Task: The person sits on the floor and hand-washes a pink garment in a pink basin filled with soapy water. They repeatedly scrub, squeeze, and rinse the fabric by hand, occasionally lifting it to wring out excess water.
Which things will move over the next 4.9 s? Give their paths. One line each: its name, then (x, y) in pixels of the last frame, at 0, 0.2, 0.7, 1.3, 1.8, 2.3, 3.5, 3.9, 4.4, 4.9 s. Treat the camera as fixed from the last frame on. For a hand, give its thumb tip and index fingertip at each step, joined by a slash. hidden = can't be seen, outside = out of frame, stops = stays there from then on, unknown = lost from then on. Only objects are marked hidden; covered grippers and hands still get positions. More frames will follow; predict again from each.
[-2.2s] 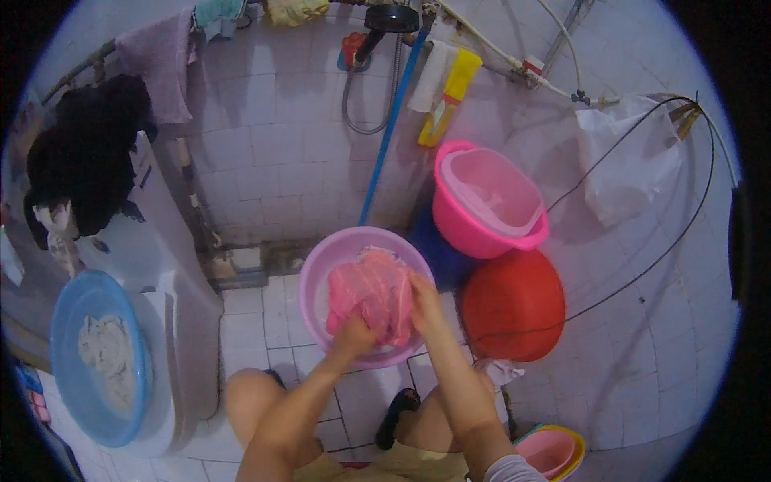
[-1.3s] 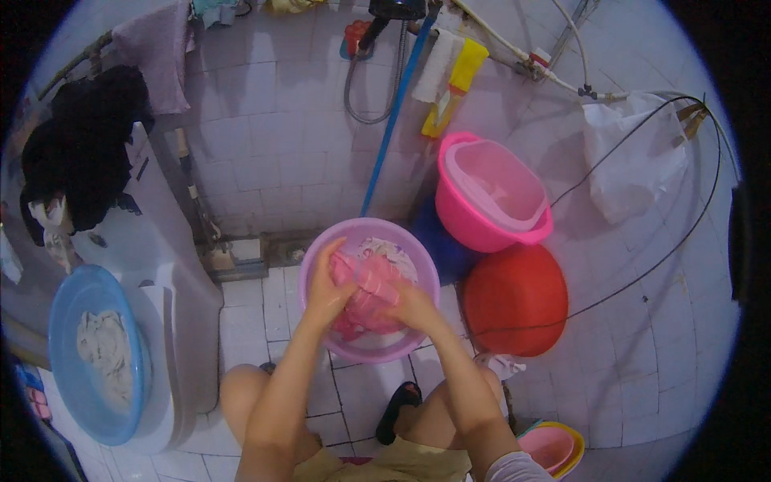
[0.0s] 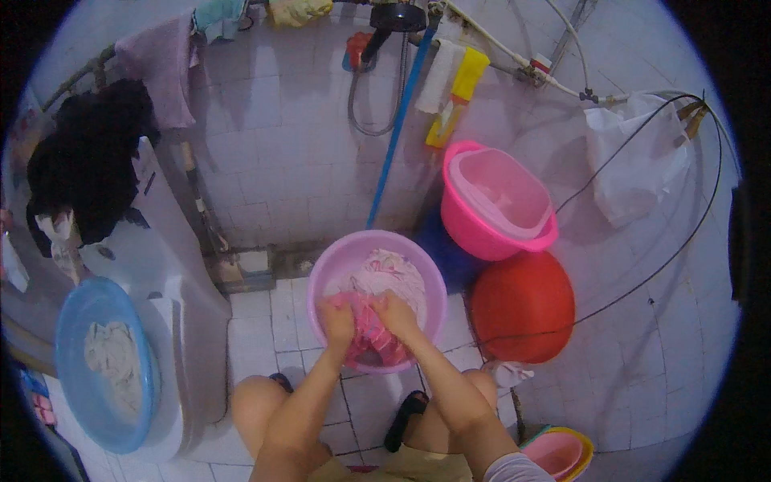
pink striped garment: (366, 330) (371, 335) (370, 336) (379, 347) (388, 326) (381, 321) (379, 329) (376, 320) (377, 330) (383, 325)
left hand: (342, 298)/(329, 296) (363, 309)/(351, 303) (358, 308)/(343, 303) (373, 293)/(384, 291) (364, 283)/(379, 288) (371, 282)/(376, 283) (376, 286)/(384, 286) (367, 316)/(362, 287) (368, 319)/(361, 311) (354, 310)/(349, 311)
right hand: (375, 302)/(384, 302) (374, 310)/(380, 307) (369, 309)/(375, 306) (369, 298)/(372, 301) (363, 300)/(364, 299) (393, 276)/(395, 285) (389, 278)/(388, 288) (385, 302)/(394, 294) (368, 317)/(370, 308) (368, 308)/(372, 304)

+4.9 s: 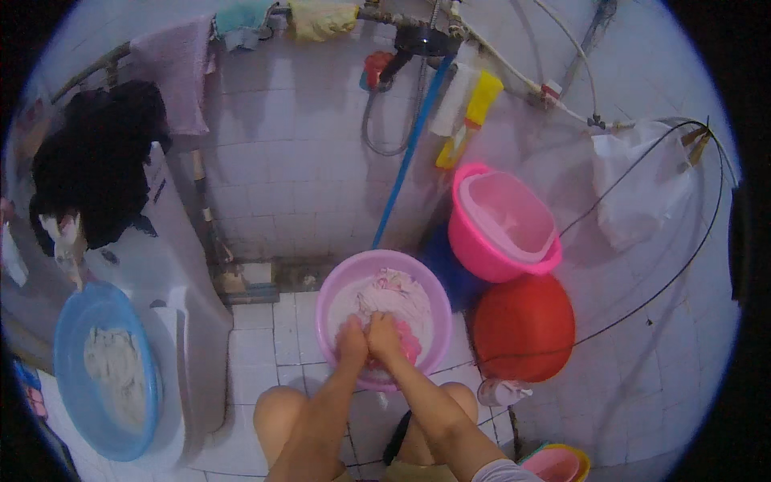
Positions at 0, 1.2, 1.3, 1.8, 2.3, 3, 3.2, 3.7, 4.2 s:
pink striped garment: (388, 342) (386, 354) (391, 352) (384, 354) (392, 339) (389, 334) (392, 329) (388, 338) (393, 325)
left hand: (360, 326)/(354, 326) (369, 301)/(381, 301) (376, 309)/(387, 311) (370, 308)/(380, 307) (383, 305)/(391, 307) (381, 300)/(376, 302) (380, 315)/(362, 304) (379, 318)/(384, 314) (372, 294)/(377, 293)
right hand: (374, 325)/(377, 321) (381, 311)/(378, 315) (375, 316)/(373, 319) (379, 313)/(378, 318) (414, 291)/(410, 299) (422, 295)/(414, 304) (429, 297)/(422, 303) (396, 324)/(396, 314) (415, 318)/(414, 309)

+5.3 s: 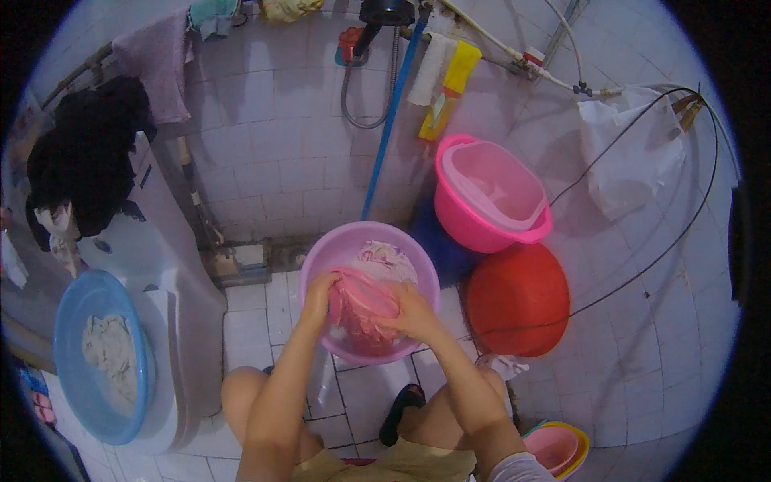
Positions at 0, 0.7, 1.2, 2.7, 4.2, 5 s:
pink striped garment: (365, 308) (362, 318) (368, 327) (369, 332) (362, 317) (366, 315)
left hand: (335, 275)/(342, 272) (365, 315)/(353, 295) (363, 308)/(349, 296) (366, 313)/(353, 295) (359, 313)/(348, 307) (355, 275)/(351, 281)
right hand: (384, 312)/(388, 286) (372, 335)/(371, 309) (368, 315)/(373, 304) (371, 318)/(377, 303) (365, 311)/(371, 293) (379, 284)/(379, 290)

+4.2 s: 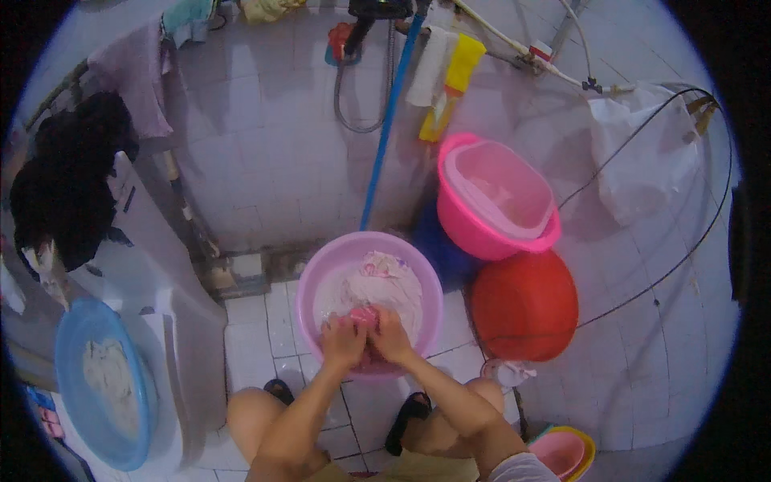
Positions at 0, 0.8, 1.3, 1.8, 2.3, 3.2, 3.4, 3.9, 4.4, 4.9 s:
pink striped garment: (365, 333) (369, 331) (383, 330) (373, 332) (379, 340) (374, 325) (372, 335) (366, 326) (371, 331) (375, 346)
left hand: (362, 328)/(351, 322) (357, 291)/(353, 296) (361, 304)/(355, 291) (369, 333)/(361, 314) (363, 319)/(355, 304) (337, 290)/(331, 273) (351, 314)/(350, 302) (366, 325)/(352, 305) (356, 301)/(351, 297) (372, 326)/(364, 306)
right hand: (368, 327)/(374, 307) (382, 298)/(382, 304) (415, 309)/(420, 315) (376, 349)/(383, 325) (382, 323)/(390, 322) (400, 309)/(403, 295) (383, 340)/(380, 317) (373, 337)/(375, 311) (377, 315)/(380, 305) (375, 351)/(379, 336)

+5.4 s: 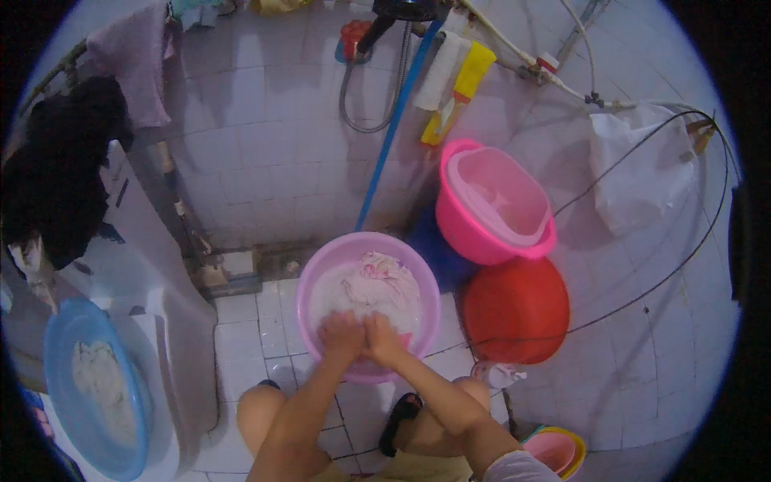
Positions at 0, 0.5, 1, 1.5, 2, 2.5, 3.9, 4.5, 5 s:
pink striped garment: (367, 342) (368, 331) (369, 340) (366, 344) (376, 325) (369, 339) (377, 328) (392, 308) (384, 311)
left hand: (361, 331)/(350, 314) (344, 300)/(348, 301) (363, 339)/(353, 318) (357, 335)/(352, 319) (348, 298)/(343, 289) (366, 343)/(360, 319) (375, 302)/(373, 288) (363, 316)/(356, 300) (379, 308)/(374, 295)
right hand: (359, 350)/(364, 319) (385, 299)/(383, 309) (365, 363)/(369, 327) (364, 342)/(367, 319) (406, 311)/(398, 310) (365, 367)/(367, 326) (377, 328)/(380, 299) (419, 301)/(420, 271) (374, 321)/(395, 277)

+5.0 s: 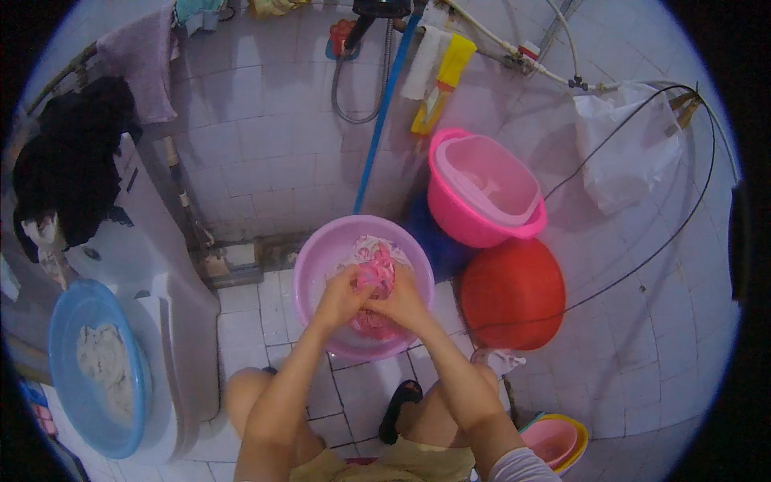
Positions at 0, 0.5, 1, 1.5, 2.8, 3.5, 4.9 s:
pink striped garment: (376, 289) (380, 295) (385, 281) (370, 301) (368, 313) (356, 318) (359, 320)
left hand: (371, 286)/(367, 274) (365, 295)/(352, 274) (380, 314)/(375, 295) (342, 279)/(343, 275) (352, 302)/(344, 291) (347, 306)/(332, 295) (347, 288)/(358, 283)
right hand: (367, 299)/(386, 257) (389, 271)/(391, 260) (409, 248)/(398, 243) (391, 272)/(396, 273) (386, 286)/(386, 284) (353, 301)/(356, 292) (353, 306)/(349, 299)

